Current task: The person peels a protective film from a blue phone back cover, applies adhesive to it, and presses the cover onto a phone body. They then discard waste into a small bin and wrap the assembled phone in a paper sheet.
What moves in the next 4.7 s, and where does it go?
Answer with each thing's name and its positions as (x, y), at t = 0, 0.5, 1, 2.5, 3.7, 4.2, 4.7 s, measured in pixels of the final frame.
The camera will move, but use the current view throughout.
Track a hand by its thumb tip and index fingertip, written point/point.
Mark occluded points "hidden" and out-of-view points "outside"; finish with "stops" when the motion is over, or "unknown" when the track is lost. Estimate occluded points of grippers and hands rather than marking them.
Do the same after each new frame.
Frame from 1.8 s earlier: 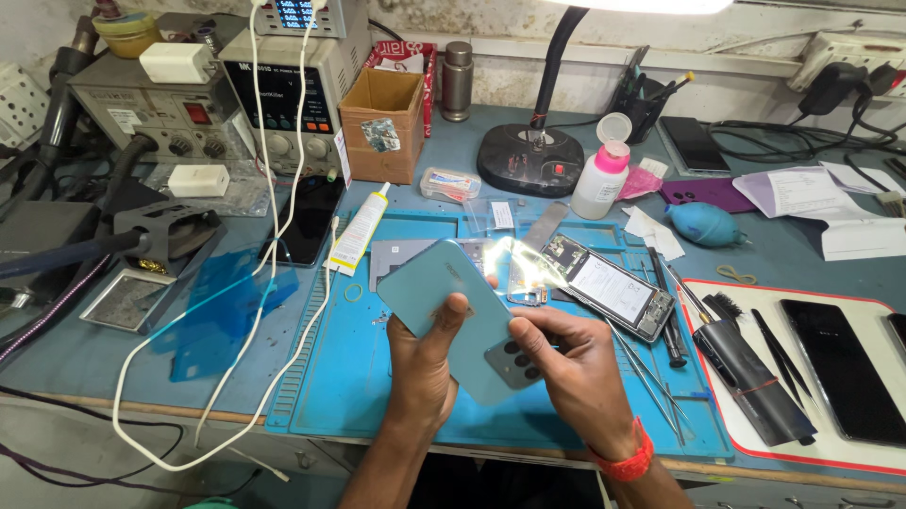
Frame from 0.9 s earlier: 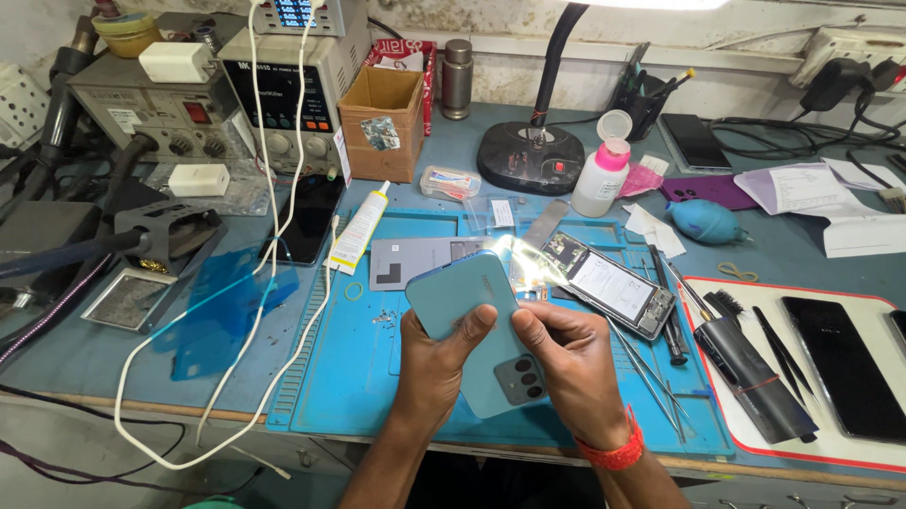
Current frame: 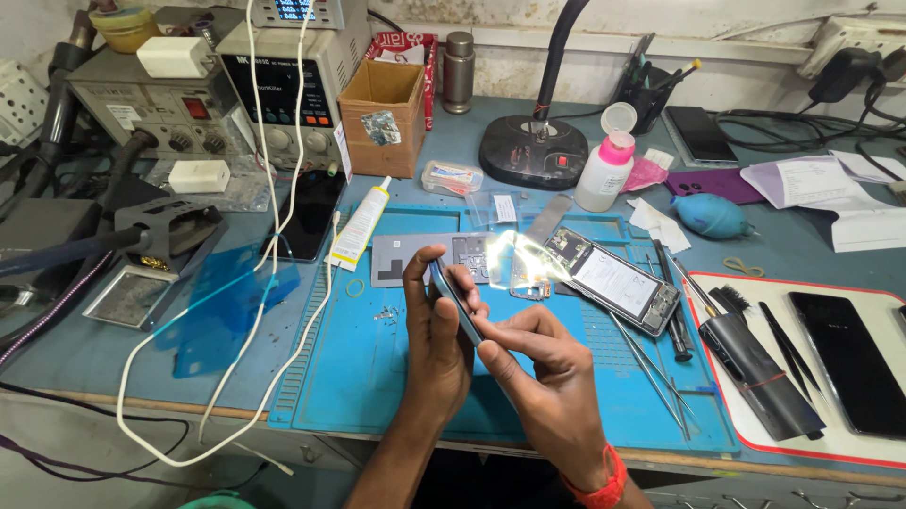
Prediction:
light blue smartphone: (460, 308) (492, 317) (523, 308) (493, 311) (480, 320) (453, 313) (499, 332)
left hand: (440, 307)/(441, 251) (488, 288)/(455, 244) (506, 295)/(506, 279) (472, 361)/(470, 314) (450, 312)/(471, 288) (405, 294)/(466, 261) (426, 326)/(513, 299)
right hand: (482, 351)/(476, 317) (532, 317)/(527, 295) (522, 296)/(538, 257) (534, 319)/(514, 313) (529, 319)/(505, 320) (517, 358)/(504, 317) (459, 343)/(535, 219)

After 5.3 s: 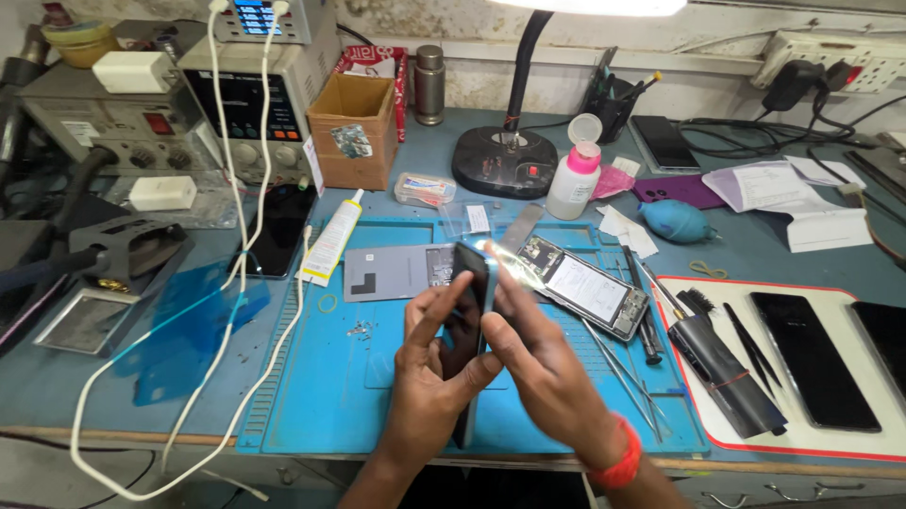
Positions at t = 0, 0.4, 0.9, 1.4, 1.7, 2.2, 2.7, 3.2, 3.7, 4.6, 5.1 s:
light blue smartphone: (469, 325) (483, 314) (476, 362) stops
blue plastic protective film: (184, 328) (184, 328) (184, 328) (184, 328) (184, 328) (184, 328) (184, 328) (184, 328) (220, 310) (210, 288) (145, 272)
clear plastic film: (507, 263) (507, 263) (507, 263) (507, 263) (507, 263) (487, 254) (475, 197) (347, 188) (264, 227) (200, 249) hidden
clear plastic film: hidden hidden hidden (649, 160) (648, 145) (654, 175) (518, 243) (429, 232) (375, 249) (274, 260) hidden
left hand: (503, 359)/(468, 278) (498, 376)/(512, 305) (495, 421)/(526, 373) (505, 367)/(512, 319) (510, 305)/(513, 254) (489, 286)/(492, 259) (489, 204)/(487, 191) (315, 258)/(293, 214) (242, 331)/(223, 257) (231, 273)/(233, 239) (163, 257)/(199, 254)
right hand: (488, 322)/(485, 256) (518, 347)/(515, 337) (626, 260)/(634, 221) (621, 177)/(617, 159) (640, 137)/(645, 137) (674, 155)/(671, 164) (507, 232)/(508, 223) (431, 240)/(426, 198) (366, 256)/(358, 238) (274, 260)/(266, 240) (266, 335)/(208, 302)

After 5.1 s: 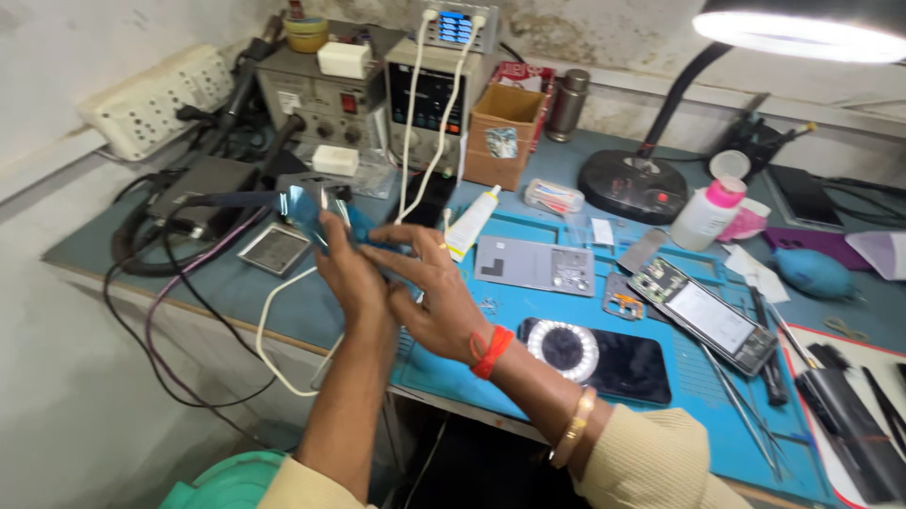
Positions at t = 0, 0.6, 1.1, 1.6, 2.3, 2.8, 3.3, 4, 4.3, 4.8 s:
blue plastic protective film: (326, 219) (380, 243) (322, 249) (360, 262) (359, 267) (349, 276) (372, 264) (384, 275) (389, 271) (379, 260)
left hand: (323, 214)/(344, 219) (396, 244)/(402, 225) (288, 234)/(327, 233) (346, 297)/(344, 280) (357, 282)/(367, 266) (358, 303)/(348, 294) (338, 280)/(334, 260) (373, 293)/(370, 272) (393, 294)/(386, 268) (384, 268)/(374, 258)
right hand: (399, 295)/(364, 255) (398, 254)/(387, 208) (338, 270)/(313, 222) (434, 264)/(420, 251) (358, 280)/(342, 254) (368, 286)/(369, 276) (423, 259)/(426, 256) (402, 263)/(390, 243) (400, 281)/(391, 270) (386, 267)/(383, 265)

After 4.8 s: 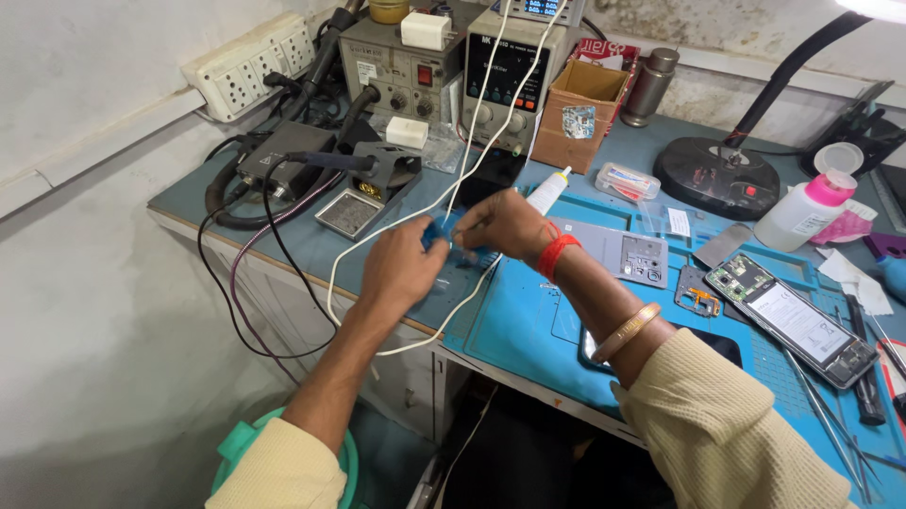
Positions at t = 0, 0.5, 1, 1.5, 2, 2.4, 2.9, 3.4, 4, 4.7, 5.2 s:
blue plastic protective film: (443, 233) (460, 250) (460, 255) (468, 246) (321, 284) (276, 474) (281, 498) outside (304, 505) (301, 488) (301, 488)
green plastic bin lid: (290, 460) (290, 460) (290, 460) (290, 460) (290, 460) (290, 460) (257, 469) (197, 458) (222, 457) (237, 456) (251, 449)
left hand: (444, 243)/(434, 232) (475, 283)/(455, 242) (466, 269)/(467, 256) (440, 254)/(464, 249) (352, 261)/(353, 260) (302, 417)/(318, 410) (353, 496)/(343, 495) (303, 480)/(296, 465) (285, 432)/(261, 422) (273, 439)/(252, 427) (271, 453)/(261, 439)
right hand: (448, 242)/(445, 239) (482, 229)/(480, 220) (490, 219)/(489, 213) (484, 222)/(483, 217) (473, 214)/(470, 209) (282, 425)/(271, 425) (374, 440)/(373, 441) (381, 474)/(384, 475) (296, 487)/(278, 459) (327, 460)/(324, 436) (307, 459)/(295, 423)

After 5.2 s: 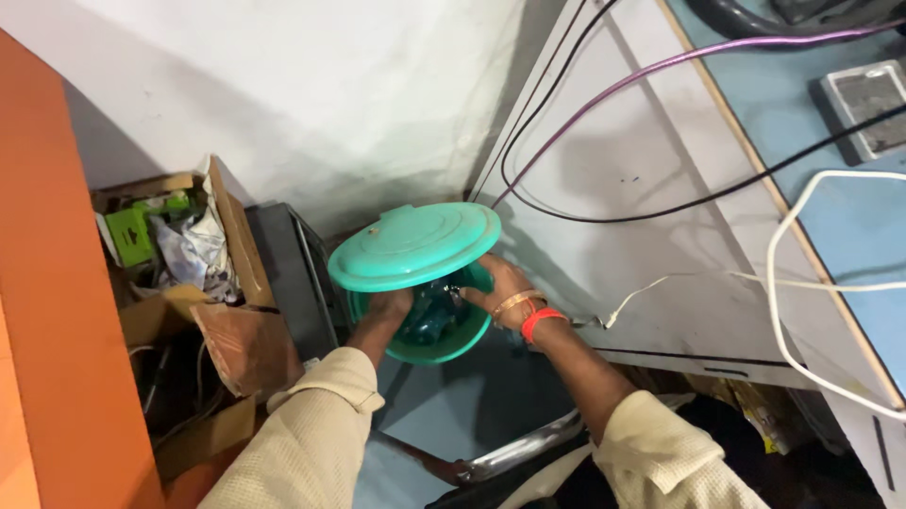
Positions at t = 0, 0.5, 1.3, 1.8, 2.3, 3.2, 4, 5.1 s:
green plastic bin lid: (415, 245) (419, 270) (455, 253) (452, 335) (407, 337) stops
left hand: (412, 250)/(408, 230) (447, 304)/(461, 280) (464, 293)/(467, 274) (467, 335)/(482, 317) unknown
right hand: (452, 291)/(456, 248) (468, 342)/(479, 290) outside outside unknown

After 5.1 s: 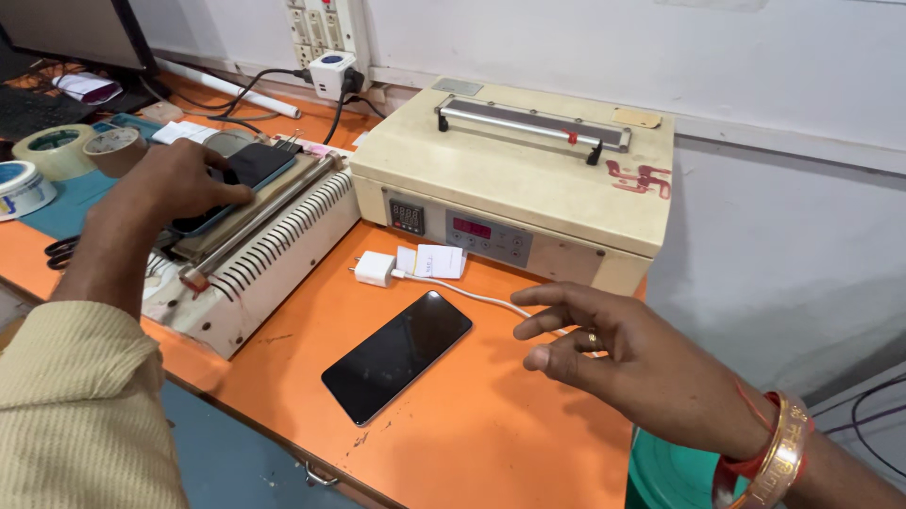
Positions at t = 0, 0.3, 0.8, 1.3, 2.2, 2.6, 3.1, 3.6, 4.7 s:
lavender smartphone with round camera: (398, 356) (398, 356) (398, 356) (455, 343) hidden hidden hidden hidden hidden
left hand: (243, 202)/(218, 177) (239, 204)/(215, 173) (350, 236)/(319, 180) (488, 335)/(487, 290) unknown
right hand: (540, 356)/(519, 308) (573, 363)/(543, 312) (584, 357)/(557, 314) (767, 407)/(734, 319) unknown

